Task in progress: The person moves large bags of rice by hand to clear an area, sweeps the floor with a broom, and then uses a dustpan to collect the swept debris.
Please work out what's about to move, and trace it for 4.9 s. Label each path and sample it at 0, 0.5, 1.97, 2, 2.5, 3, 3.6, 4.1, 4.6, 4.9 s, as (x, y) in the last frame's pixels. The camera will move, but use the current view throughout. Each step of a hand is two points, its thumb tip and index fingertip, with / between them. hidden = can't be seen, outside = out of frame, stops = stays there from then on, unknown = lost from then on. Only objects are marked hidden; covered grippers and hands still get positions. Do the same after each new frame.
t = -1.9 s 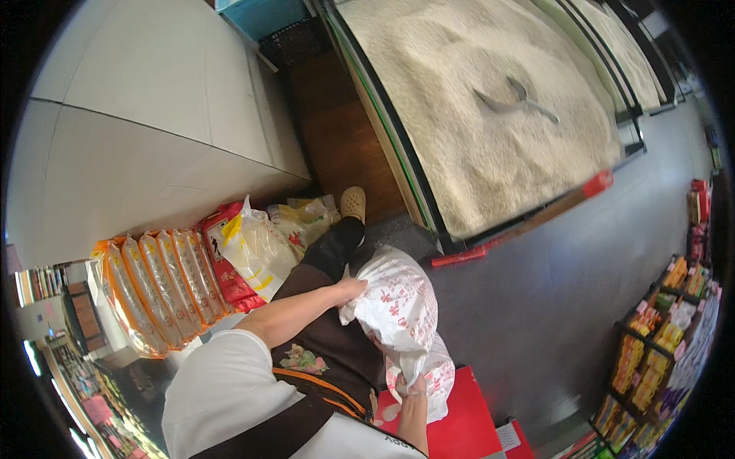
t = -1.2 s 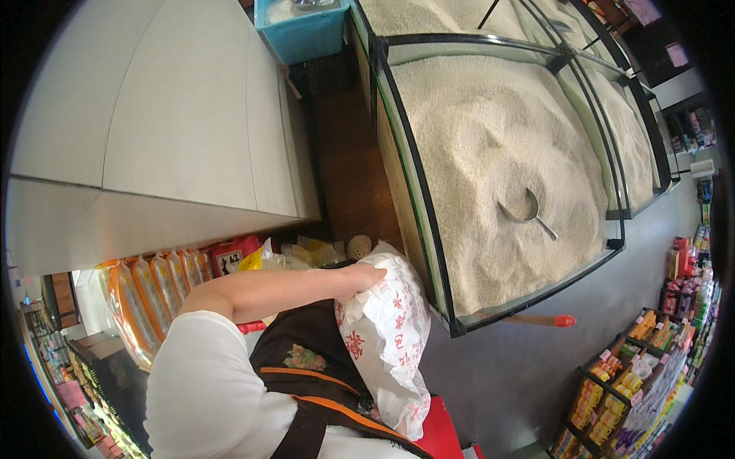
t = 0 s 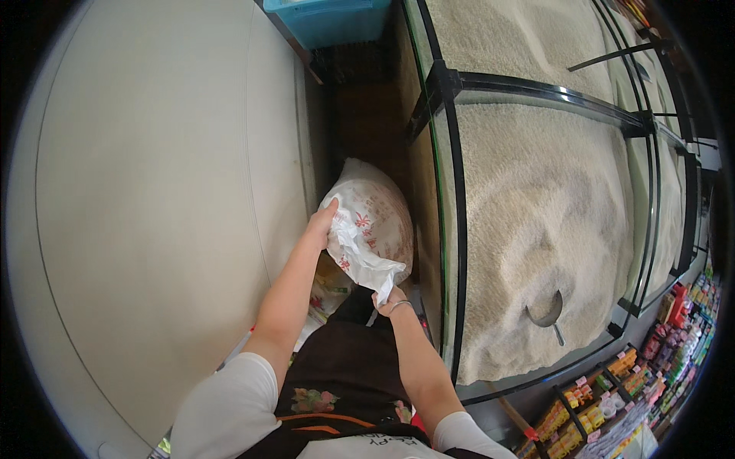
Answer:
white rice sack with red print: (369, 227) (369, 226) (377, 214) (374, 205) (380, 127) (371, 128) (362, 124) stops
left hand: (337, 202)/(347, 210) (338, 226)/(334, 231) (331, 183)/(342, 185) (330, 171)/(341, 174) (391, 111)/(379, 106) (377, 111)/(367, 98) (367, 271)/(361, 269) (349, 312)/(341, 299) (361, 344)/(347, 317) (333, 367)/(330, 353)
right hand: (382, 279)/(381, 279) (378, 283)/(374, 288) (404, 263)/(402, 265) (404, 252)/(403, 255) (393, 156)/(394, 166) (383, 140)/(397, 138) (438, 339)/(468, 317) (443, 362)/(464, 345) (443, 365)/(466, 354) (396, 420)/(401, 421)

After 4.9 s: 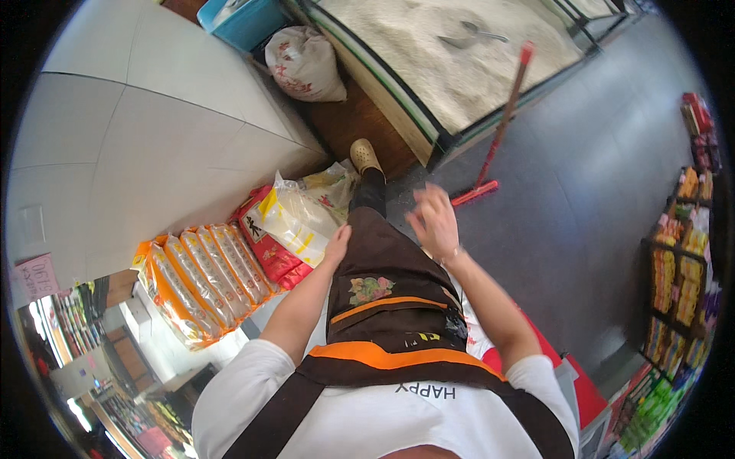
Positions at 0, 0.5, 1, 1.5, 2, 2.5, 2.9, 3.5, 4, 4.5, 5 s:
white rice sack with red print: (475, 333) (475, 333) (475, 333) (458, 304) (475, 302) (490, 293) (487, 297) (467, 301) (428, 301) (425, 299) (433, 299)
left hand: (348, 230)/(345, 226) (342, 258)/(341, 268) (394, 254)/(390, 256) (387, 289)/(384, 290) (423, 336)/(422, 337) (400, 336)/(398, 331) (391, 310)/(390, 309) (450, 271)/(444, 281) (435, 308)/(431, 314) (420, 308)/(409, 303) (429, 297)/(422, 295)
right hand: (420, 212)/(423, 206) (462, 344)/(471, 348) (463, 331)/(491, 334) (474, 327)/(497, 321) (505, 305)/(511, 310) (508, 310)/(514, 307) (506, 310)/(510, 310) (482, 325)/(483, 322) (421, 343)/(425, 340) (433, 328)/(422, 326) (445, 336)/(435, 332)

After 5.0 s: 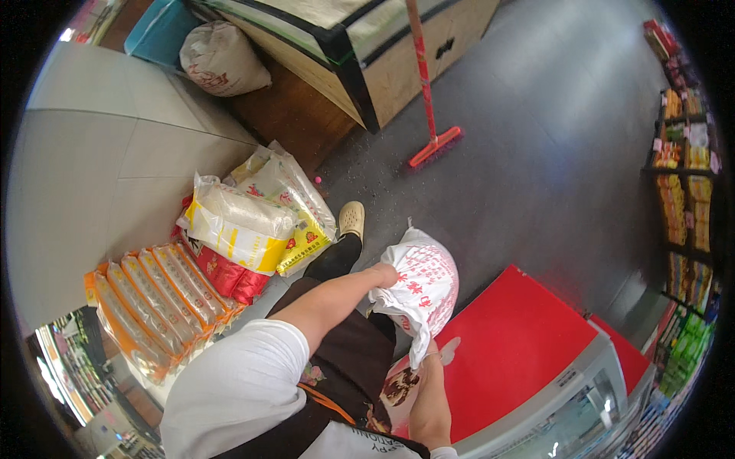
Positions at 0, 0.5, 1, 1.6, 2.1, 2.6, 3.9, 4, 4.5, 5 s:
white rice sack with red print: (417, 285) (335, 265) (200, 190) (157, 104) (154, 40) (135, 46) (174, 26) (162, 24) (162, 43) (162, 43)
left hand: (398, 278)/(391, 279) (286, 270)/(288, 274) (170, 287)/(190, 302) (120, 183)/(138, 196) (102, 115)/(116, 121) (115, 84)/(128, 82) outside outside (165, 94)/(179, 96) (151, 186)/(170, 196)
right hand: (434, 326)/(421, 323) (390, 318)/(395, 332) (220, 169)/(250, 174) (166, 45)/(185, 46) outside (144, 5)/(156, 1) (168, 6)/(183, 1) (159, 1)/outside outside (250, 20)/(244, 2)

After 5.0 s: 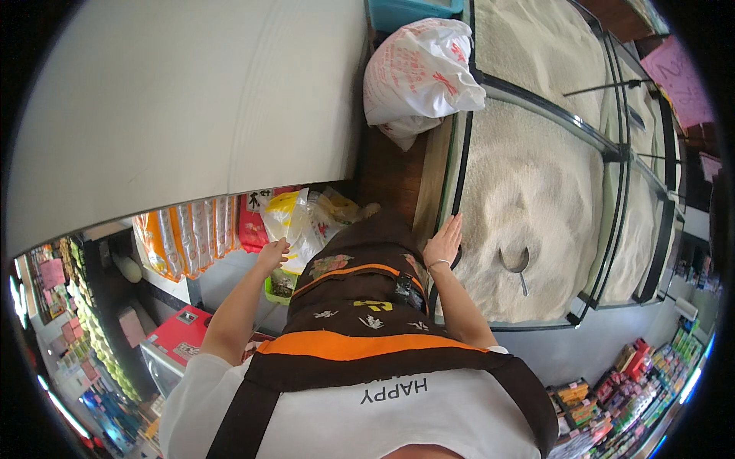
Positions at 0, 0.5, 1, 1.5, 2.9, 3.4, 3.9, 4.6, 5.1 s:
red broom: (464, 335) (464, 335) (464, 335) (464, 335) (411, 324) (375, 246) (389, 276) (385, 324) (378, 341)
left hand: (284, 238)/(289, 247) (314, 246)/(317, 257) (318, 294)/(321, 294) (319, 350)/(324, 352) (314, 366)/(319, 366) (308, 382)/(312, 383) (286, 376)/(287, 375) (236, 344)/(234, 339) (236, 346)/(236, 346)
right hand: (436, 238)/(455, 217) (438, 244)/(453, 221) (435, 244)/(452, 221) (419, 305)/(437, 291) (419, 371)/(423, 374) (369, 256)/(358, 261) (382, 301)/(380, 312) (379, 346)/(376, 356) (375, 358)/(373, 369)

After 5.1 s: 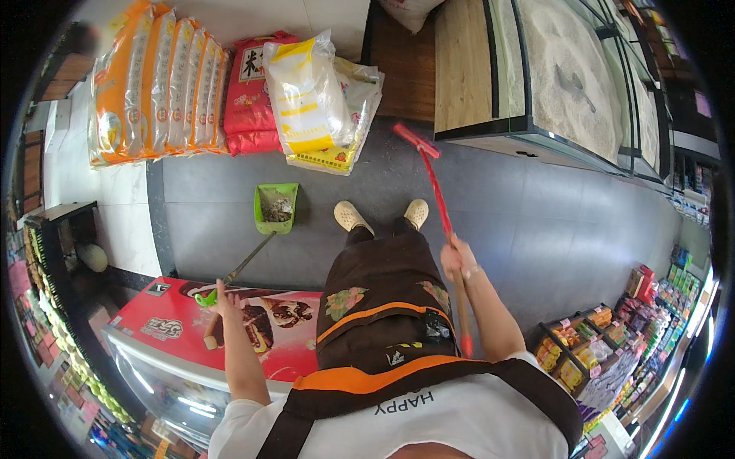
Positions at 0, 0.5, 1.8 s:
green long-handled dustpan: (276, 209) (281, 211) (357, 244)
left hand: (221, 281)/(221, 286) (232, 293)/(232, 294) (349, 354)/(347, 353)

